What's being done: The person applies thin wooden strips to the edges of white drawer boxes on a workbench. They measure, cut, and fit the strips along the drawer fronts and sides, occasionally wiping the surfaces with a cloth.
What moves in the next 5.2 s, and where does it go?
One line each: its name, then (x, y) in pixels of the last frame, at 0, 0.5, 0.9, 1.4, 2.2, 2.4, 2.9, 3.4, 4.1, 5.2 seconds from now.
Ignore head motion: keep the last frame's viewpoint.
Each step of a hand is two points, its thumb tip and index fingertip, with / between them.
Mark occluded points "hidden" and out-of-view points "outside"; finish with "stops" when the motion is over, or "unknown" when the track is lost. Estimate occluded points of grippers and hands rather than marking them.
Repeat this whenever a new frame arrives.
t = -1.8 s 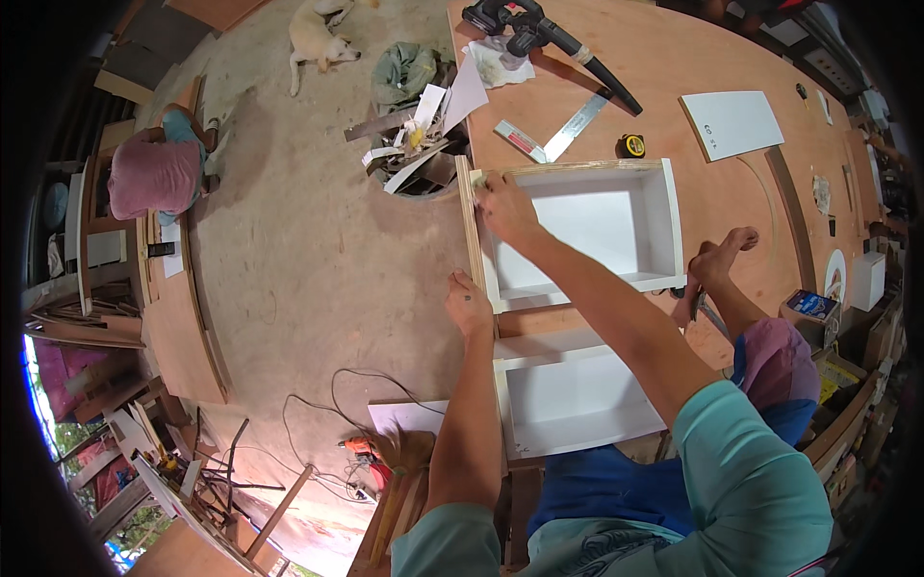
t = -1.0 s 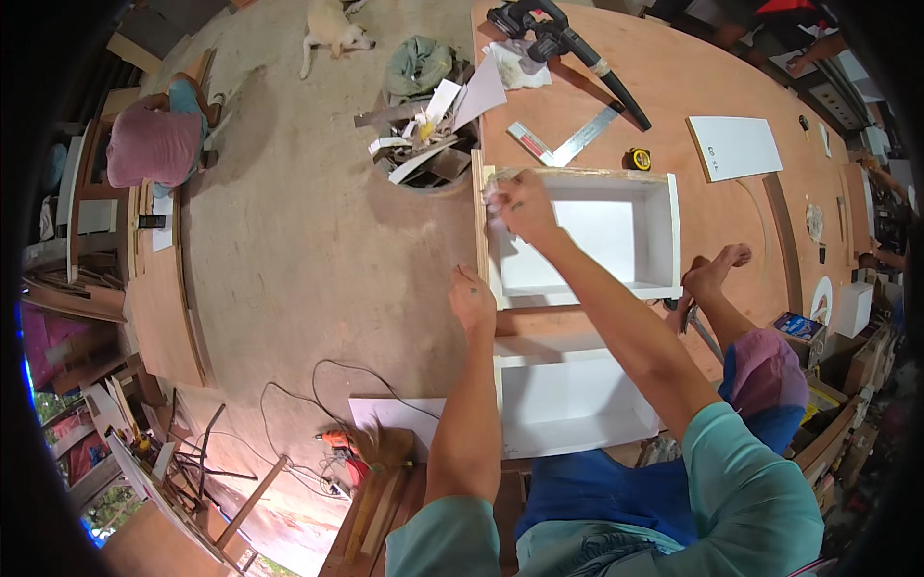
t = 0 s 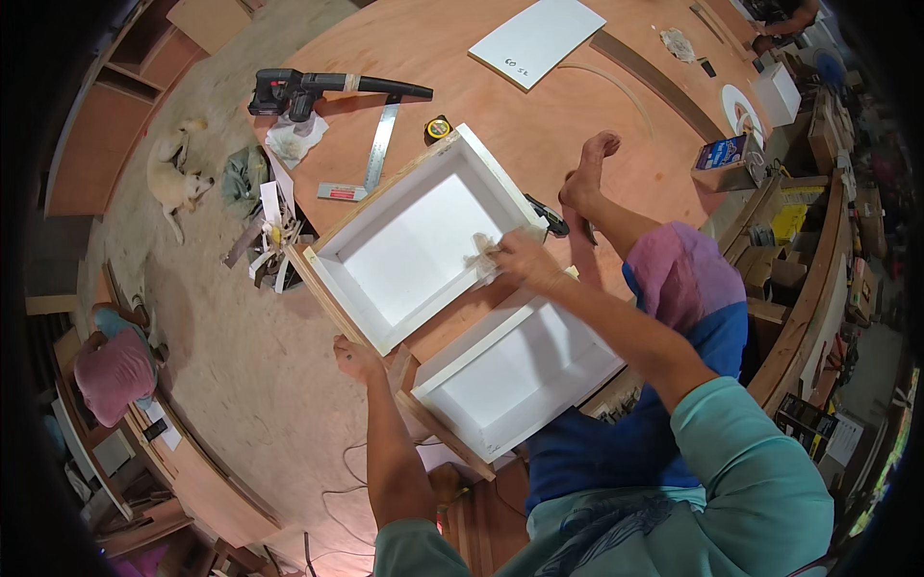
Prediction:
crumpled cloth rag: (488, 257) (557, 166) (486, 165) (613, 105) (614, 166) (614, 166) (614, 166) (614, 166) (614, 166) hidden
thin white edge banding strip: (618, 87) (618, 87) (618, 87) (618, 87) (618, 87) (618, 87) (618, 87) (613, 93) (623, 109) outside
left hand: (333, 340)/(345, 335) (329, 337)/(342, 336) (342, 328)/(353, 339) (344, 330)/(351, 341) (332, 338)/(330, 361) (342, 364)/(324, 365) (344, 365)/(331, 383) (346, 352)/(335, 375) (348, 325)/(333, 335) (258, 544)/(231, 512)
right hand: (502, 268)/(490, 259) (568, 170)/(565, 154) (491, 180)/(486, 172) (611, 106)/(611, 98) (454, 145)/(440, 144) (456, 144)/(446, 134) (566, 78)/(568, 67) (630, 138)/(640, 133) (629, 154)/(624, 155) (554, 407)/(518, 391)

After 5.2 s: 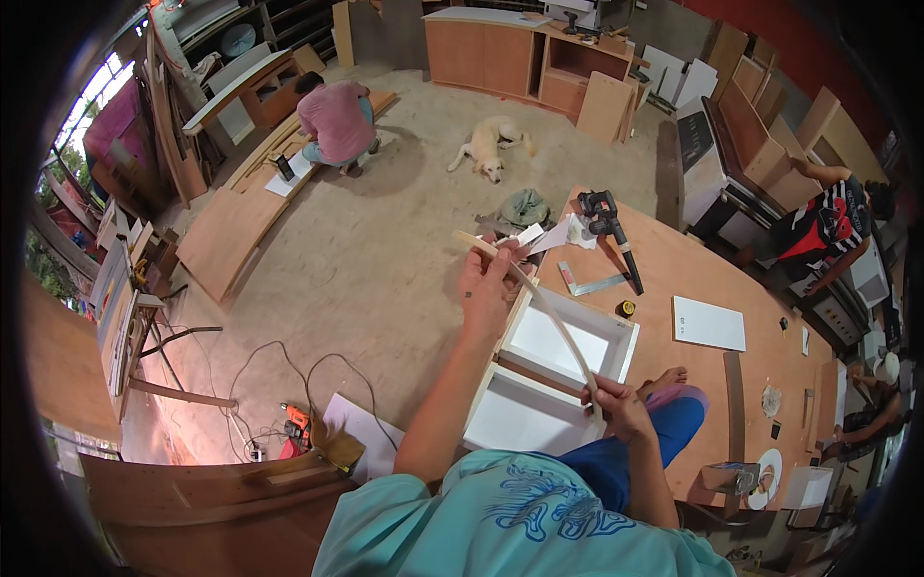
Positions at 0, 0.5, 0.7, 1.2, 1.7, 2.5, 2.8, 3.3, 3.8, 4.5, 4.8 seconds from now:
thin white edge banding strip: (546, 306) (571, 326) (588, 328) (606, 329) (591, 355) (587, 398) (521, 399) (541, 368) (593, 370) (595, 381) (606, 352)
left hand: (505, 249)/(506, 237) (553, 321)/(566, 273) (545, 324)/(553, 270) (422, 283)/(425, 257) (443, 279)/(448, 244) (520, 286)/(503, 249) (479, 276)/(476, 240) (468, 293)/(460, 248) (493, 315)/(483, 257) (519, 315)/(518, 294) (525, 331)/(528, 314)
right hand: (596, 393)/(586, 379) (591, 386)/(589, 373) (612, 374)/(611, 364) (687, 360)/(692, 320) (641, 369)/(639, 344) (640, 402)/(632, 375) (645, 413)/(645, 382) (655, 403)/(669, 361) (600, 366)/(614, 323) (630, 380)/(625, 351) (626, 377)/(621, 346)

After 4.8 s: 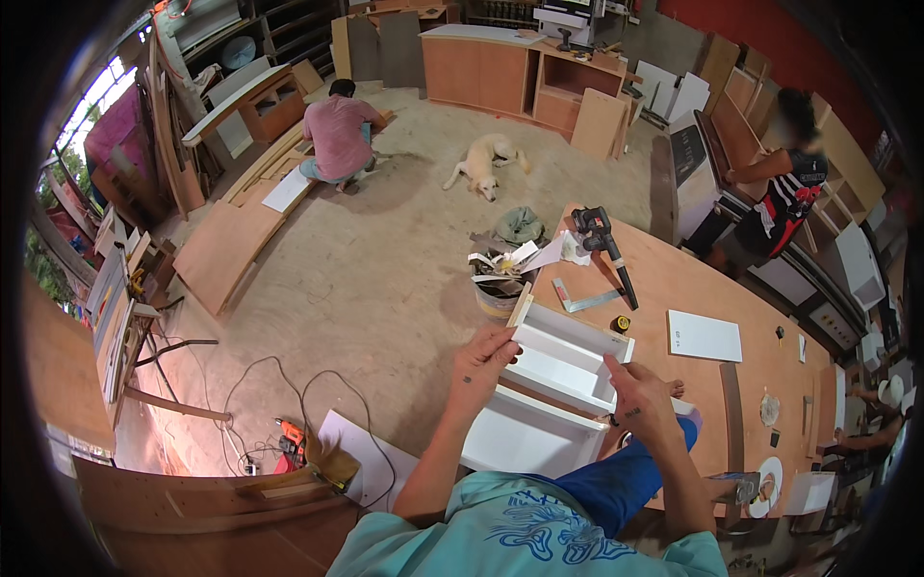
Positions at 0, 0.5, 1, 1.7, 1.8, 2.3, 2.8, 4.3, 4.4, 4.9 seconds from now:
thin white edge banding strip: (589, 362) (575, 392) (577, 404) (592, 352) (587, 345) (600, 295) (640, 299) (634, 296) (636, 296) (625, 294)
left hand: (514, 348)/(516, 332) (517, 377)/(501, 375) (522, 390)/(515, 394) (506, 324)/(506, 318) (506, 315)/(507, 310) (508, 316)/(512, 303) (514, 315)/(514, 305) (488, 290)/(485, 290) (481, 291)/(477, 293) (511, 311)/(510, 307)
right hand: (616, 391)/(609, 360) (603, 413)/(590, 382) (599, 416)/(598, 402) (567, 344)/(563, 345) (565, 338)/(561, 338) (612, 304)/(607, 296) (665, 316)/(664, 305) (651, 312)/(647, 298) (653, 312)/(649, 298) (644, 308)/(640, 295)

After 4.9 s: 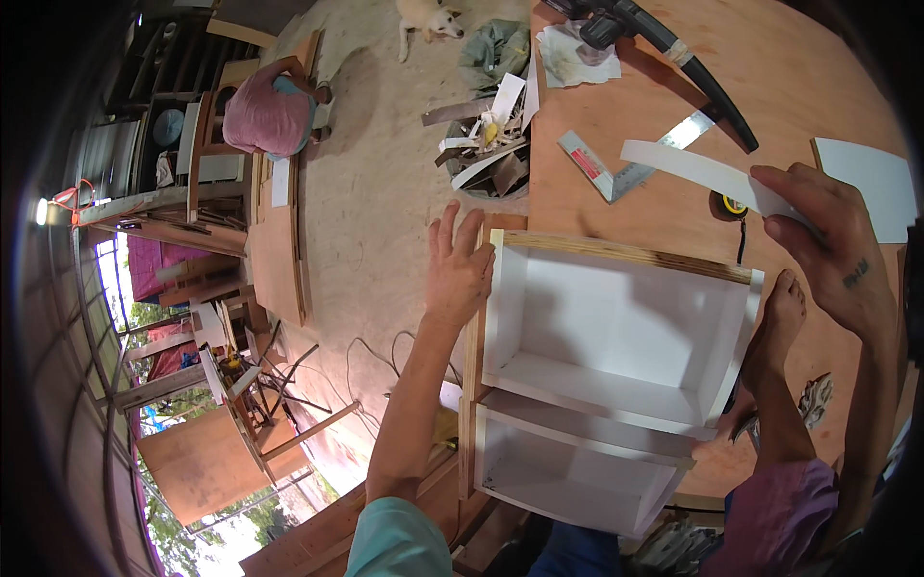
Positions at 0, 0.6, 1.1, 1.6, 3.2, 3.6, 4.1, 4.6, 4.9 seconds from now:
thin white edge banding strip: (722, 177) (755, 184) (723, 196) (729, 196) (725, 184) (735, 179) (735, 194) (620, 268) (600, 256)
left hand: (491, 256)/(487, 249) (457, 217)/(459, 215) (472, 246)/(470, 243) (489, 243)/(484, 247) (475, 209)/(486, 218) (493, 186)/(492, 178) (522, 209)/(503, 185) (566, 258)/(577, 247) (533, 250)/(548, 259)
right hand: (782, 225)/(767, 180) (797, 235)/(786, 189) (771, 237)/(759, 194) (773, 239)/(764, 196) (776, 225)/(761, 180) (783, 224)/(770, 184) (763, 235)/(747, 193) (676, 293)/(654, 257) (645, 286)/(624, 248)

